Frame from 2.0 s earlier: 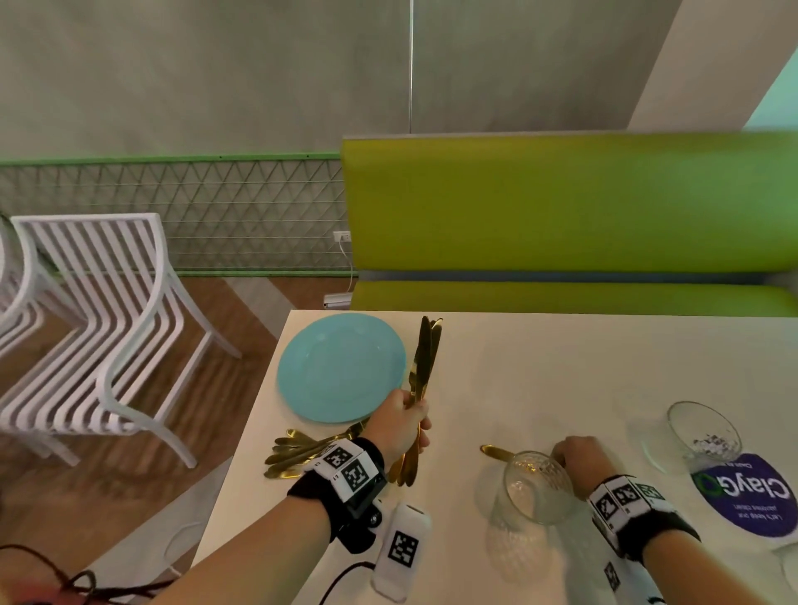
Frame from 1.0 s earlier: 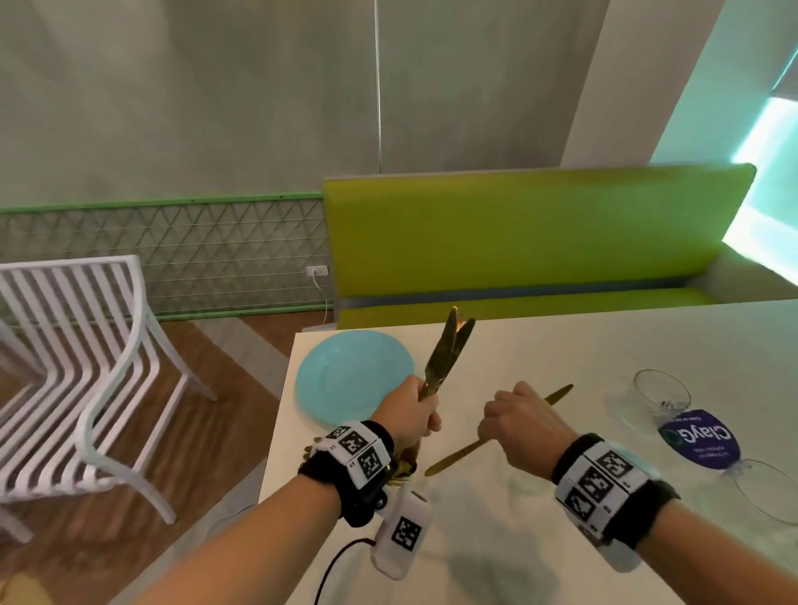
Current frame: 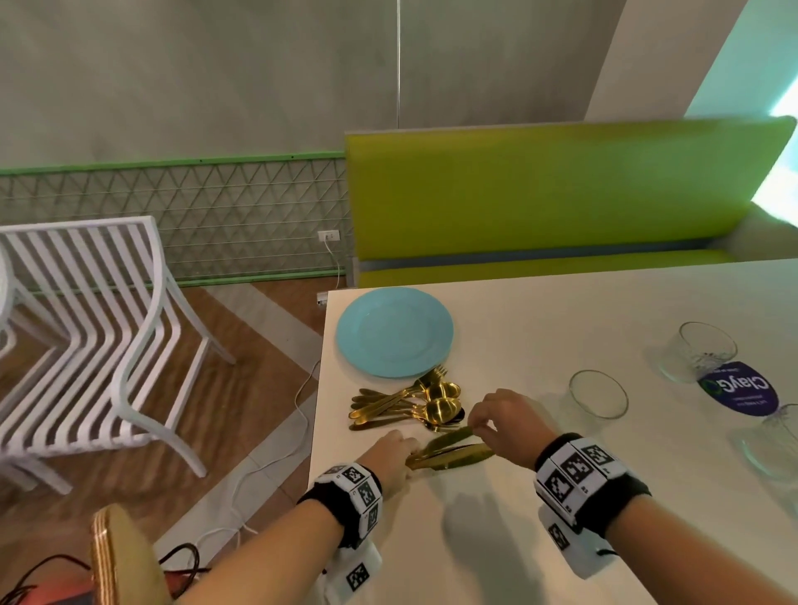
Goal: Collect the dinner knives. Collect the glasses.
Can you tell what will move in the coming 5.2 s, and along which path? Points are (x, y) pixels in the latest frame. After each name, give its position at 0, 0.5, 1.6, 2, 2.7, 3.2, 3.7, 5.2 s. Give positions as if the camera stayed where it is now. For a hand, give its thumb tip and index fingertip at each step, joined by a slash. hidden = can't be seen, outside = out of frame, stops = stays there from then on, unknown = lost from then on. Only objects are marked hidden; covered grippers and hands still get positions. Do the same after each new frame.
bunch of gold knives: (439, 457) (437, 446) (406, 438) stops
clear drinking glass: (594, 400) (594, 400) (594, 400) (594, 400) (594, 394) (578, 386) (501, 442) (402, 479)
clear drinking glass: (700, 351) (700, 351) (700, 351) (700, 351) (702, 349) (690, 350) (595, 408) (463, 472)
left hand: (410, 468)/(418, 447) (402, 447)/(414, 422) (526, 426)/(518, 388) (590, 441)/(549, 379) (600, 424)/(578, 378) (590, 417)/(560, 371) (518, 481)/(487, 418) (444, 570)/(407, 556)
right hand: (470, 414)/(461, 416) (484, 426)/(475, 427) (611, 468)/(605, 462) (684, 438)/(700, 426) (674, 368)/(726, 366) (654, 364)/(690, 357) (562, 437)/(592, 408) (511, 528)/(529, 479)

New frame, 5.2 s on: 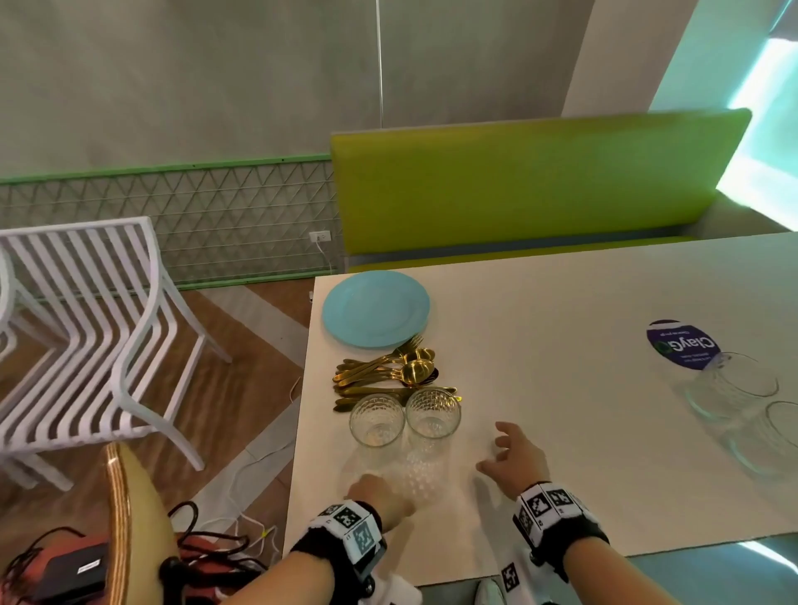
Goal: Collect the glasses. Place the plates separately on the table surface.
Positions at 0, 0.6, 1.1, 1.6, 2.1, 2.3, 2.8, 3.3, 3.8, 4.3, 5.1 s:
clear drinking glass: (731, 385) (731, 385) (730, 384) (724, 392) (615, 419) (562, 458) (413, 494) (384, 490) (383, 486) stops
clear drinking glass: (773, 438) (773, 438) (785, 441) (788, 437) (710, 440) (647, 449) (495, 468) (449, 479) stops
left hand: (416, 501)/(385, 496) (637, 449)/(611, 425) (726, 412)/(681, 362) (736, 415)/(713, 372) (631, 452)/(604, 403) (574, 494)/(550, 429) (433, 534)/(404, 463) (405, 520)/(373, 461) (391, 530)/(362, 467) (288, 420)/(297, 417) (343, 324)/(326, 328)
right hand: (478, 467)/(495, 427) (725, 499)/(761, 505) (744, 453)/outside (743, 444)/outside (671, 456)/(716, 441) (612, 471)/(650, 446) (475, 509)/(504, 458) (432, 519)/(456, 458) (436, 519)/(458, 451) (499, 479)/(502, 441) (511, 354)/(510, 344)

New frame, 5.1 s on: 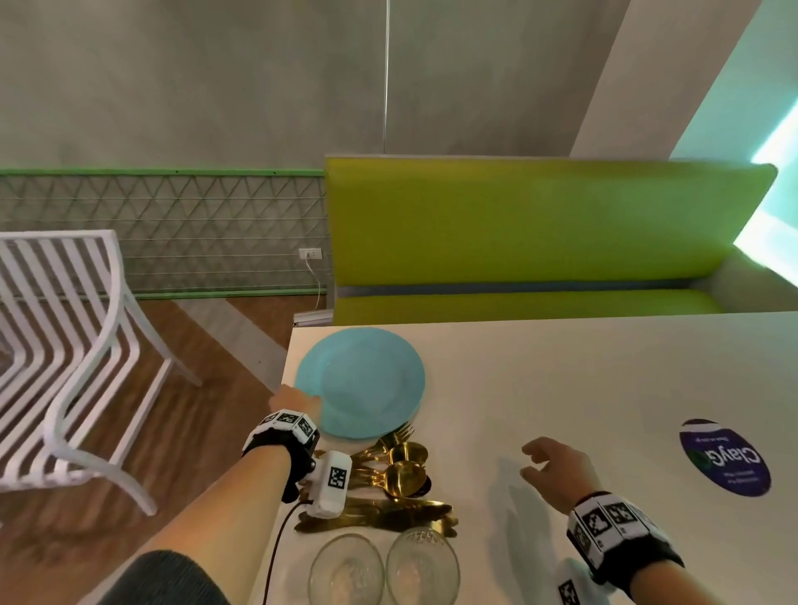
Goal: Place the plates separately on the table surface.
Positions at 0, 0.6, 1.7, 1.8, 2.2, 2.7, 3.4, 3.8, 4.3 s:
light blue plate: (360, 382) (365, 373) (618, 444) (653, 473) (754, 502) outside outside outside outside
light blue plate: hidden hidden hidden hidden (599, 446) (603, 391) (669, 410) (702, 437) (718, 471)
left hand: (317, 405)/(296, 405) (323, 375)/(322, 383) (516, 425)/(509, 408) (534, 433)/(543, 439) (567, 434)/(566, 436) (601, 388)/(582, 391) (691, 395)/(667, 400) (723, 410)/(699, 412) (722, 429)/(704, 431)
right hand: (523, 468)/(520, 450) (536, 468)/(532, 453) (760, 505)/outside outside outside outside outside outside outside

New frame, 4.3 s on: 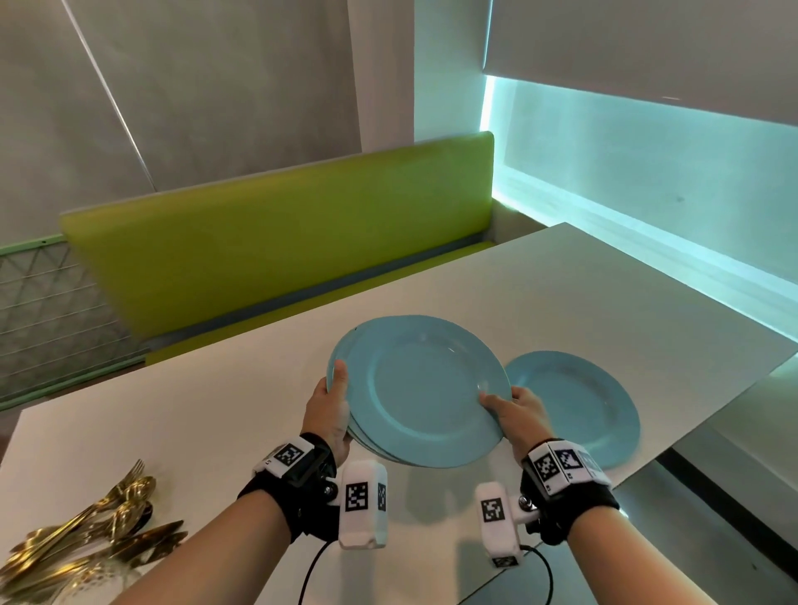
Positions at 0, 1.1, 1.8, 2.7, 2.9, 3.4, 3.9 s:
light blue plate: (424, 389) (410, 500) (395, 468) stops
light blue plate: hidden (222, 429) (241, 432) (368, 345) (419, 317) (469, 310) (464, 298)
light blue plate: hidden hidden hidden (285, 346) (292, 332) (312, 333) (330, 339)
left hand: (342, 363)/(353, 367) (105, 429)/(129, 436) (121, 425)/(148, 429) (227, 330)/(237, 332) (232, 321)/(237, 324) (262, 318)/(266, 326) (283, 321)/(288, 327)
right hand: (477, 397)/(483, 393) (429, 541)/(452, 531) (404, 576)/(411, 586) (414, 336)/(412, 342) (454, 315)/(455, 322) (482, 317)/(487, 319) (483, 303)/(502, 325)

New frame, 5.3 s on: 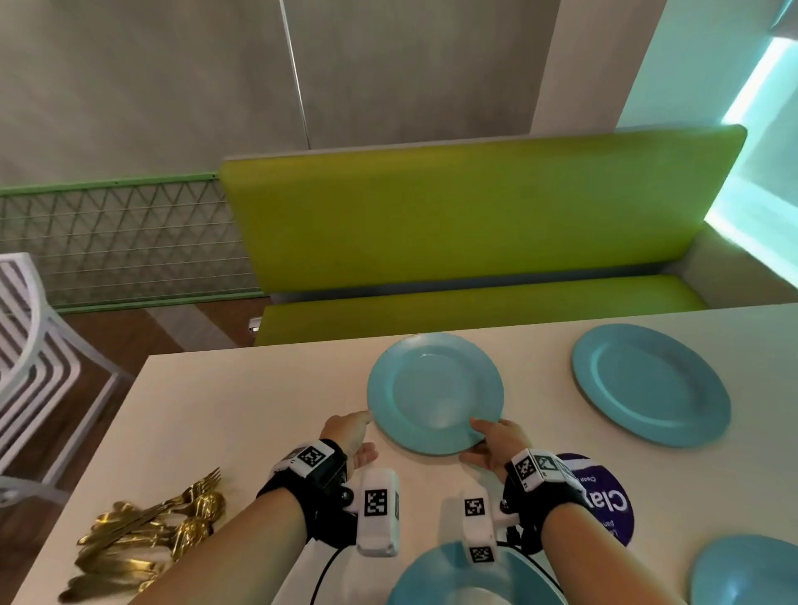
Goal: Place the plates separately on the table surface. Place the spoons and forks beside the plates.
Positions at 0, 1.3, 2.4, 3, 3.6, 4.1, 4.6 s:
bunch of gold spoons and forks: (152, 526) (152, 526) (184, 500) (174, 481) (166, 486) outside outside
left hand: (373, 412)/(365, 420) (13, 477)/outside (162, 510)/(165, 496) (163, 497)/(172, 478) (183, 484)/(171, 501) outside outside
right hand: (467, 422)/(469, 424) (243, 511)/(279, 483) (314, 534)/(325, 521) (354, 570)/(362, 559) (239, 544)/(252, 538) outside outside

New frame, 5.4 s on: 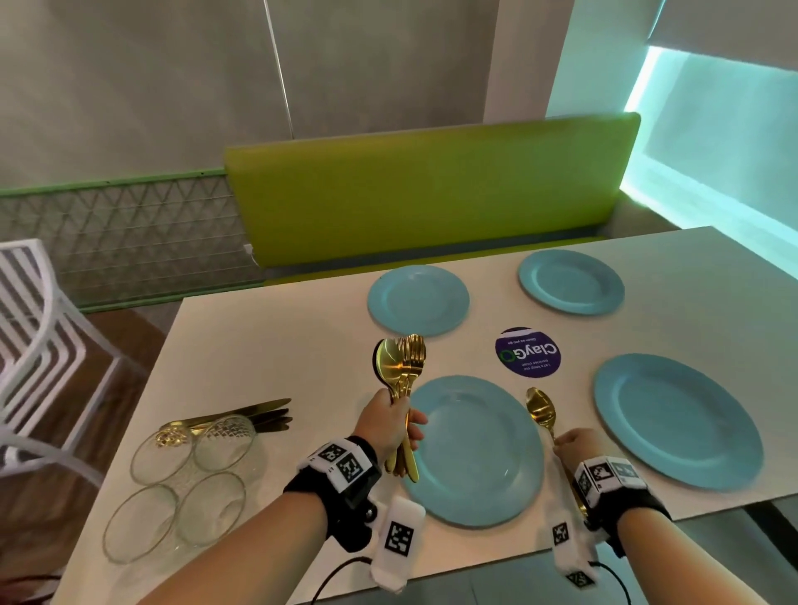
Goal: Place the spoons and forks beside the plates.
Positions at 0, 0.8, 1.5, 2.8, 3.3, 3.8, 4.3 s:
bunch of gold spoons and forks: (400, 403) (406, 416) (304, 420) (261, 422) (328, 387) (507, 333) (586, 324)
gold spoon: (556, 447) (548, 431) (548, 431) (548, 431) (548, 431) (548, 431) hidden
gold fork: hidden hidden (379, 457) (364, 456) (333, 463) hidden hidden
gold spoon: hidden hidden hidden hidden (286, 380) (553, 313) (748, 358)
left hand: (403, 395)/(412, 402) (409, 411)/(419, 415) (309, 411)/(314, 415) (265, 411)/(273, 420) (335, 378)/(338, 385) (519, 323)/(520, 332) (590, 319)/(595, 323)
right hand: (558, 448)/(555, 448) (464, 407)/(466, 425) (377, 448)/(377, 463) (364, 439)/(372, 446) (344, 380)/(332, 384) (542, 326)/(535, 332) (736, 368)/(724, 379)

